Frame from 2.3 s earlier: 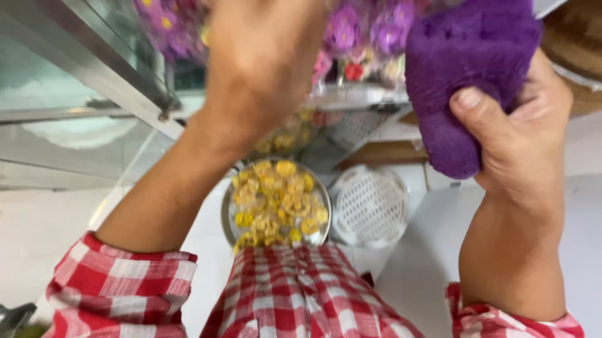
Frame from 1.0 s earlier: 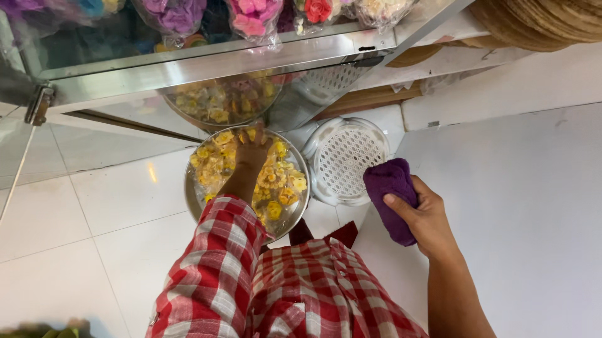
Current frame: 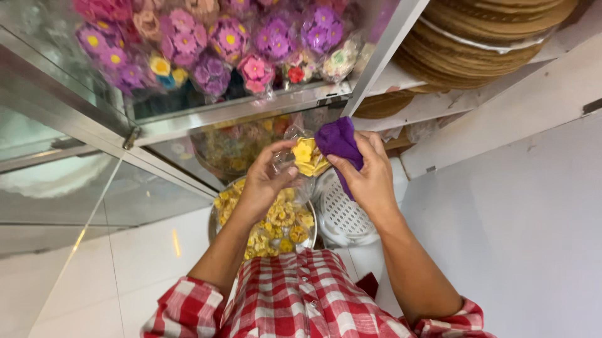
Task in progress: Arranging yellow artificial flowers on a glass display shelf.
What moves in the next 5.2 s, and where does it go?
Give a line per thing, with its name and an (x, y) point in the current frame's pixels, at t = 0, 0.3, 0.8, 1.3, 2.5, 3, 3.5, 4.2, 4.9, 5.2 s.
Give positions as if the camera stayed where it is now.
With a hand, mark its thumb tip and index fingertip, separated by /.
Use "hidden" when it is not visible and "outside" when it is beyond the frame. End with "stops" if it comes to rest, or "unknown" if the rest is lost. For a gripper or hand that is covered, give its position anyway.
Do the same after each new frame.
purple cloth: (340, 148) (312, 163) (313, 139) (293, 129) (258, 129) (259, 146) (255, 147) (290, 112) (323, 131) (333, 122)
plastic-wrapped pale yellow flower bunch: (307, 157) (291, 133) (278, 133) (263, 126) hidden (246, 109) (238, 109) (246, 124) (260, 117) (275, 120)
left hand: (297, 170)/(290, 139) (291, 156)/(274, 139) (284, 157)/(262, 149) (269, 150)/(265, 157) (246, 153)/(257, 153) (225, 141)/(229, 154) (224, 133)/(226, 148) (239, 143)/(218, 148) (236, 132)/(219, 113) (262, 150)/(255, 103)
right hand: (331, 156)/(342, 133) (305, 179)/(314, 153) (300, 159)/(313, 135) (297, 146)/(305, 111) (274, 149)/(268, 111) (271, 164)/(268, 131) (267, 166)/(262, 131) (292, 135)/(300, 98) (305, 142)/(322, 115) (313, 129)/(331, 108)

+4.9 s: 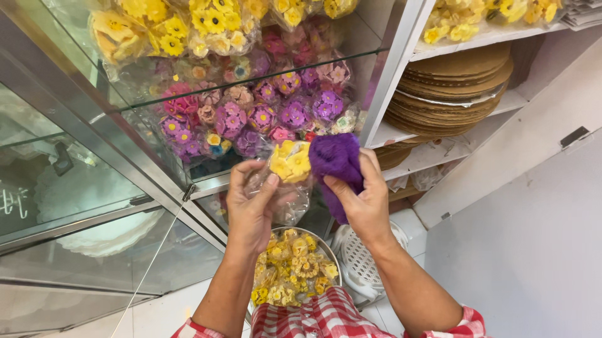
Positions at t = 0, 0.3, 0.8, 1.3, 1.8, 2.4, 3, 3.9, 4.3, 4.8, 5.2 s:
purple cloth: (337, 166) (343, 158) (336, 157) (316, 161) (320, 153) (316, 168) (307, 176) (273, 177) (310, 133) (287, 9) outside
plastic-wrapped pale yellow flower bunch: (290, 163) (301, 164) (292, 161) (285, 168) (296, 169) (287, 164) (279, 156) (265, 144) (253, 120) outside outside
left hand: (274, 174)/(260, 164) (294, 185)/(285, 156) (312, 193)/(279, 145) (277, 173)/(279, 159) (277, 178)/(280, 164) (270, 174)/(277, 167) (259, 177)/(260, 164) (248, 170)/(236, 141) (227, 152)/(220, 117) (248, 52)/outside outside
right hand: (325, 175)/(334, 155) (330, 163)/(341, 149) (323, 164)/(334, 149) (304, 174)/(316, 152) (313, 167)/(325, 144) (317, 182)/(322, 160) (309, 190)/(312, 167) (282, 191)/(278, 164) (299, 142)/(311, 118) (267, 14)/outside outside

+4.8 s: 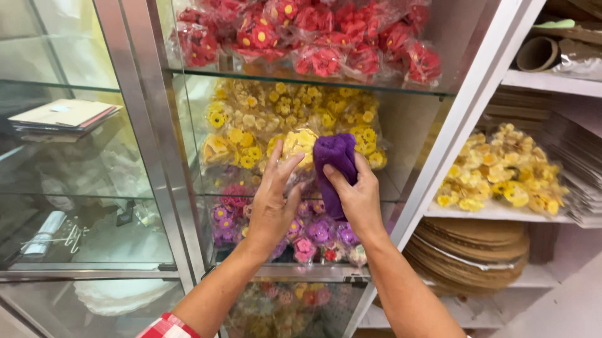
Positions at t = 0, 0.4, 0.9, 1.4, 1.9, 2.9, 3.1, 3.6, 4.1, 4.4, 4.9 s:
purple cloth: (335, 166) (300, 118) (307, 111) (320, 118) (322, 121) (347, 136) (359, 169) (352, 291) outside outside outside
plastic-wrapped pale yellow flower bunch: (299, 149) (269, 110) hidden hidden hidden hidden hidden hidden hidden hidden hidden
left hand: (302, 185)/(304, 156) (279, 118)/(269, 91) (250, 78)/(247, 72) (242, 78)/(227, 63) (246, 76)/(232, 80) (241, 76)/(238, 73) (255, 95)/(256, 102) (297, 257)/(304, 243) outside outside outside
right hand: (321, 166)/(329, 154) (289, 122)/(300, 107) (299, 108)/(305, 97) (309, 115)/(321, 103) (312, 118)/(321, 106) (340, 140)/(344, 126) (351, 175)/(356, 155) (346, 301)/(349, 278) outside/(333, 337) outside outside

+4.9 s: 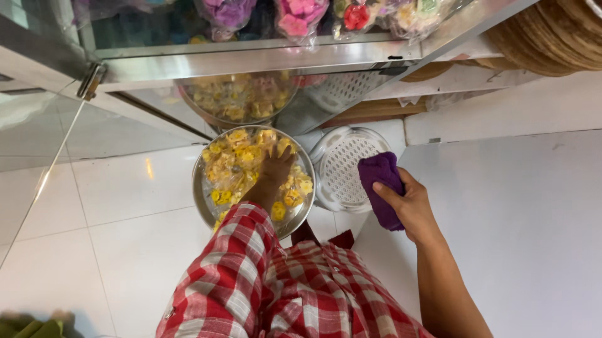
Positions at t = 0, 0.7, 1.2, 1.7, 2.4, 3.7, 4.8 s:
purple cloth: (382, 186) (384, 182) (358, 176) (357, 180) (330, 166) (325, 182) (345, 182)
plastic-wrapped pale yellow flower bunch: hidden hidden hidden hidden (287, 165) (287, 149) (272, 155)
left hand: (286, 172)/(294, 155) (273, 173)/(273, 174) (255, 195)/(253, 190) (260, 203)/(250, 191) (279, 178)/(273, 141) (306, 187)/(285, 136) (289, 196)/(263, 137)
right hand: (372, 185)/(378, 170) (373, 182)/(378, 167) (347, 177)/(350, 159) (345, 181)/(349, 162) (320, 175)/(330, 146) (329, 201)/(339, 169) (346, 198)/(349, 173)

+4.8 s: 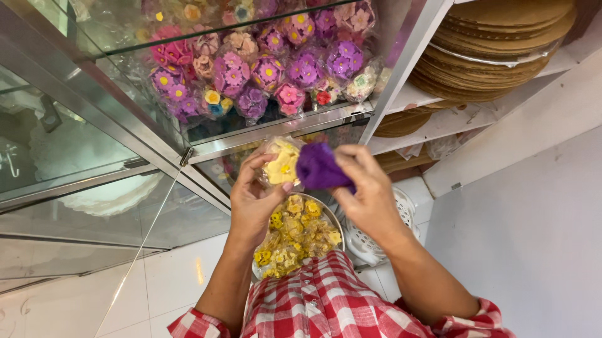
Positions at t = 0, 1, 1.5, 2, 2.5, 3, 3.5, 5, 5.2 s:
purple cloth: (322, 168) (302, 171) (296, 178) (300, 178) (310, 181) (310, 166) (313, 150) (319, 147) (319, 142)
plastic-wrapped pale yellow flower bunch: (281, 163) (273, 181) (271, 176) (269, 170) (267, 164) (268, 165) (280, 173) (285, 168) (286, 162)
left hand: (294, 185)/(276, 156) (291, 195)/(275, 161) (295, 195)/(281, 165) (298, 196)/(283, 165) (268, 179)/(265, 157) (271, 177)/(269, 156) (284, 185)/(270, 150) (283, 177)/(273, 149) (292, 182)/(273, 148)
right hand: (327, 181)/(321, 160) (306, 181)/(300, 157) (308, 187)/(294, 163) (319, 185)/(301, 163) (318, 191)/(310, 168) (308, 182)/(306, 163) (306, 163)/(309, 140) (314, 165)/(317, 143) (311, 157)/(319, 132)

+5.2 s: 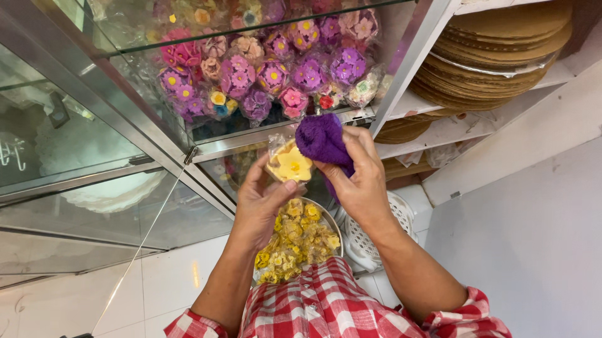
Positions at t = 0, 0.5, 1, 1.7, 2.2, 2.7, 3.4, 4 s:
purple cloth: (324, 144) (319, 148) (314, 147) (314, 142) (295, 168) (302, 158) (302, 165) (318, 153)
plastic-wrapped pale yellow flower bunch: (290, 163) (282, 155) (279, 155) (280, 165) (262, 152) (265, 154) stops
left hand: (296, 183)/(277, 149) (295, 176)/(269, 147) (291, 180)/(266, 148) (274, 167)/(280, 161) (246, 152)/(263, 146) (256, 157)/(270, 147) (254, 162)/(271, 156) (248, 164)/(271, 156)
right hand: (315, 158)/(323, 133) (315, 164)/(319, 141) (316, 163)/(316, 139) (308, 156)/(314, 132) (294, 186)/(293, 159) (300, 174)/(301, 149) (304, 178)/(301, 154) (312, 162)/(316, 143)

